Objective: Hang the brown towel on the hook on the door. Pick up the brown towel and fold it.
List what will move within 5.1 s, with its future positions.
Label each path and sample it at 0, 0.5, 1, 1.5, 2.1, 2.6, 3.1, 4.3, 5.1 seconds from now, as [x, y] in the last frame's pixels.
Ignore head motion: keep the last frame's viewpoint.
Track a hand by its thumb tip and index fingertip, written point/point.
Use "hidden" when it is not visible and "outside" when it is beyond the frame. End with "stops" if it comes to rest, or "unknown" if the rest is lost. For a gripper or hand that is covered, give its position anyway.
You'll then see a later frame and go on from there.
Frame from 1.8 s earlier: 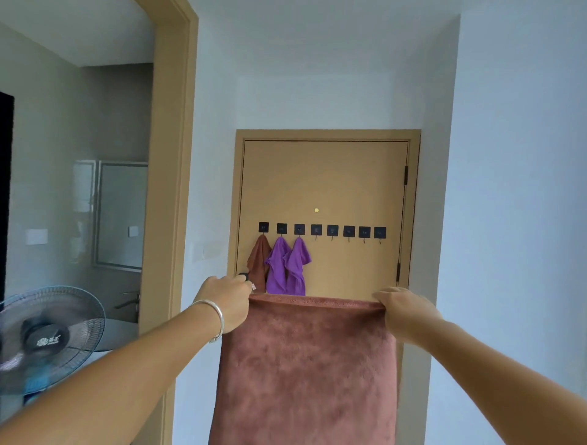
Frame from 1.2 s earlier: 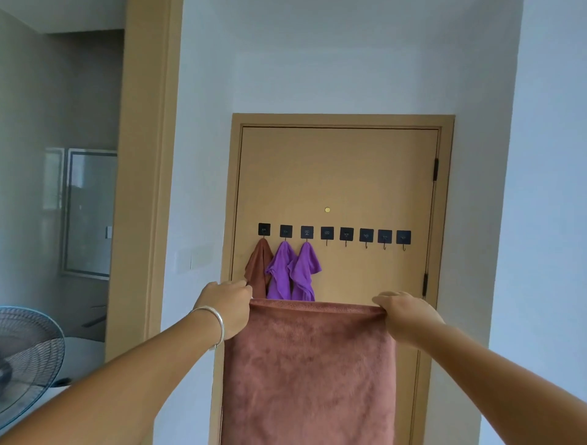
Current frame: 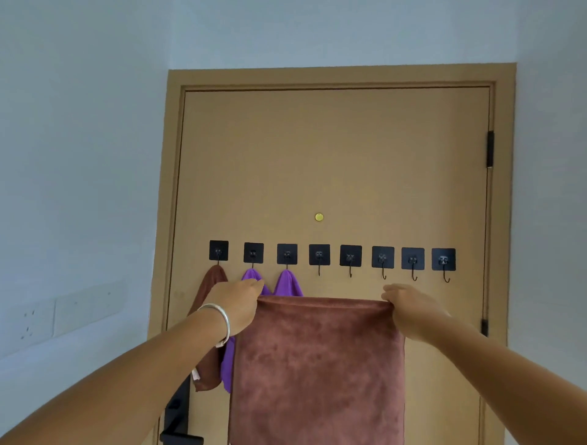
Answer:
brown towel: [317, 372] [302, 320] [311, 310] [317, 309] [325, 318] [333, 317] [333, 317] hidden hidden
left hand: [251, 292]/[259, 290] [278, 289]/[292, 274] [279, 270]/[304, 261] [292, 278]/[306, 266] [309, 314]/[302, 305] [375, 273]/[380, 251] [469, 291]/[471, 261] unknown
right hand: [399, 303]/[382, 293] [371, 279]/[351, 266] [354, 286]/[333, 274] [341, 287]/[337, 275] [342, 316]/[339, 314] [417, 284]/[416, 267] [518, 296]/[530, 271] unknown

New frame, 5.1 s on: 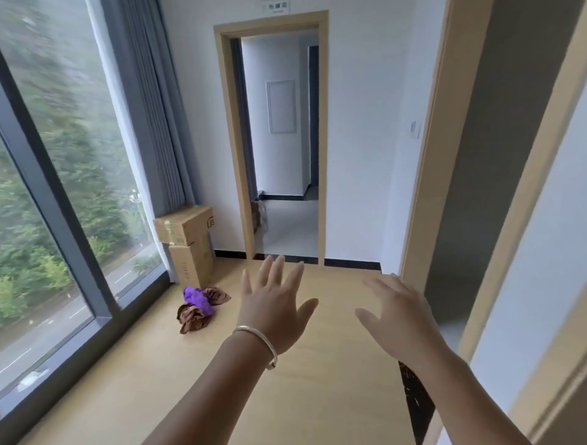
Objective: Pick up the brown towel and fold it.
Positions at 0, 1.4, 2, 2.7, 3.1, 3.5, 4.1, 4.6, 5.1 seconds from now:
left hand: [315, 296]/[301, 258] [323, 207]/[315, 194] [355, 189]/[345, 180] [333, 171]/[325, 166] [314, 172]/[305, 168] [288, 172]/[278, 168] [258, 182]/[246, 181] [221, 207]/[209, 208] [216, 249]/[206, 250]
right hand: [355, 304]/[361, 274] [344, 208]/[349, 197] [376, 194]/[378, 185] [350, 172]/[350, 166] [330, 173]/[328, 168] [301, 171]/[297, 167] [267, 179]/[260, 176] [230, 201]/[221, 199] [222, 243]/[213, 243]

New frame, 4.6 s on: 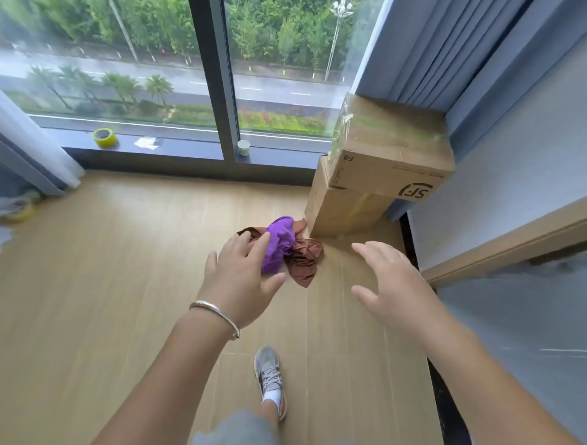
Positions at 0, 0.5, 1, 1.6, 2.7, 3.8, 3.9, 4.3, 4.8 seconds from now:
brown towel: [304, 258] [304, 258] [304, 258] [303, 257] [228, 264] [154, 423] [161, 424] [160, 422] outside
left hand: [284, 268]/[268, 227] [295, 260]/[290, 239] [297, 283]/[296, 270] [300, 280]/[300, 278] [187, 271]/[202, 258] outside outside outside outside
right hand: [354, 283]/[353, 239] [328, 261]/[326, 241] [321, 280]/[314, 269] [308, 276]/[307, 275] [240, 232]/[236, 233] [202, 367]/[200, 374] [210, 369]/[201, 374] [184, 370]/[178, 375] [34, 367]/[30, 373]

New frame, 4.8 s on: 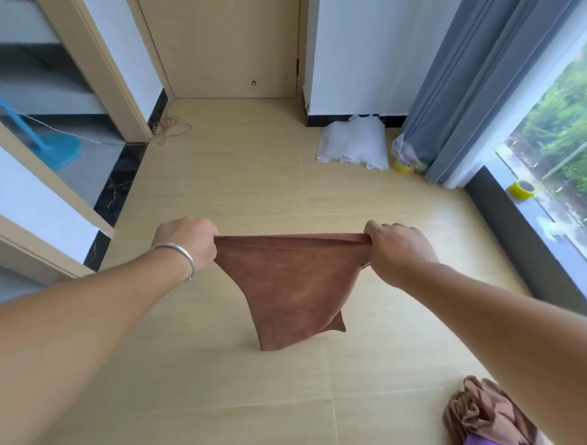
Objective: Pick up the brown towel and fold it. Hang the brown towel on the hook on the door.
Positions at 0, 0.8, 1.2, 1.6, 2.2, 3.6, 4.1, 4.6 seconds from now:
brown towel: [295, 284] [308, 436] outside outside [299, 418] [306, 380] [324, 419] [335, 372]
left hand: [196, 243]/[205, 249] outside outside [238, 415]/[238, 418] [281, 426]/[278, 404] [252, 408]/[268, 385] [232, 392]/[246, 370] [186, 326]/[215, 286]
right hand: [378, 242]/[370, 240] outside outside [356, 409]/[355, 410] [319, 436]/[317, 411] [356, 401]/[350, 400] [391, 388]/[377, 365] [495, 357]/[449, 305]

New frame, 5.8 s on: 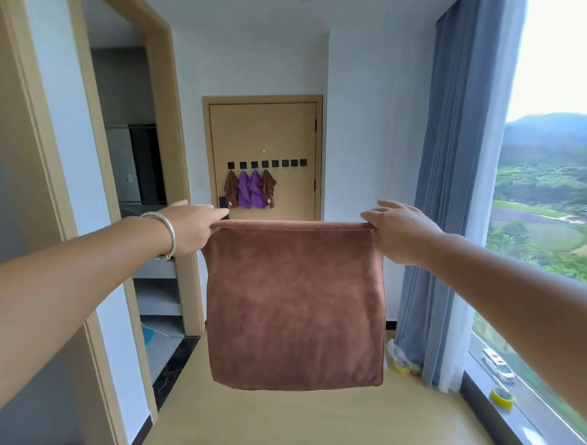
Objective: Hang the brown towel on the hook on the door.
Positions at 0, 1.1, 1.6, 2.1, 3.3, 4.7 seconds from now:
brown towel: [295, 305] [275, 242] [256, 227] [282, 207] [265, 194] [274, 184]
left hand: [217, 219]/[224, 223] [219, 189]/[218, 197] [212, 189]/[212, 194] [241, 178]/[240, 183] [241, 178]/[240, 181] [258, 172]/[263, 169]
right hand: [378, 225]/[366, 229] [330, 179]/[325, 186] [301, 184]/[300, 190] [313, 172]/[310, 177] [286, 172]/[284, 174] [292, 172]/[290, 173]

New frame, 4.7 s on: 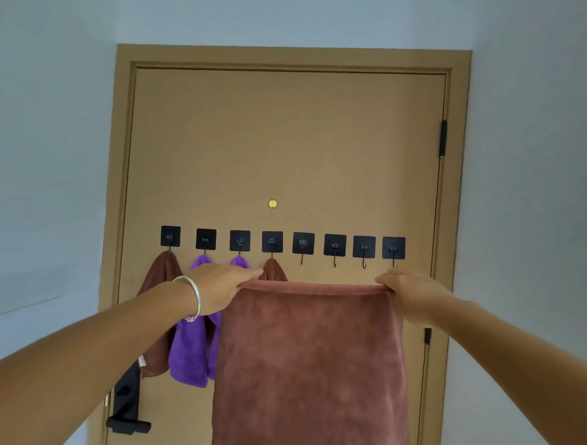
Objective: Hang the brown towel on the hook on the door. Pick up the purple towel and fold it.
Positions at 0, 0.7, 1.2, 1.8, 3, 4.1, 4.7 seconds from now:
brown towel: [310, 365] [285, 306] [297, 289] [300, 314] [301, 321] hidden hidden
left hand: [237, 280]/[262, 268] [260, 273]/[273, 268] [271, 263]/[282, 249] [288, 301]/[296, 279] [334, 262]/[339, 240] outside unknown
right hand: [390, 294]/[379, 295] [349, 266]/[334, 262] [333, 263]/[321, 251] [308, 297]/[303, 275] [365, 268]/[370, 252] unknown

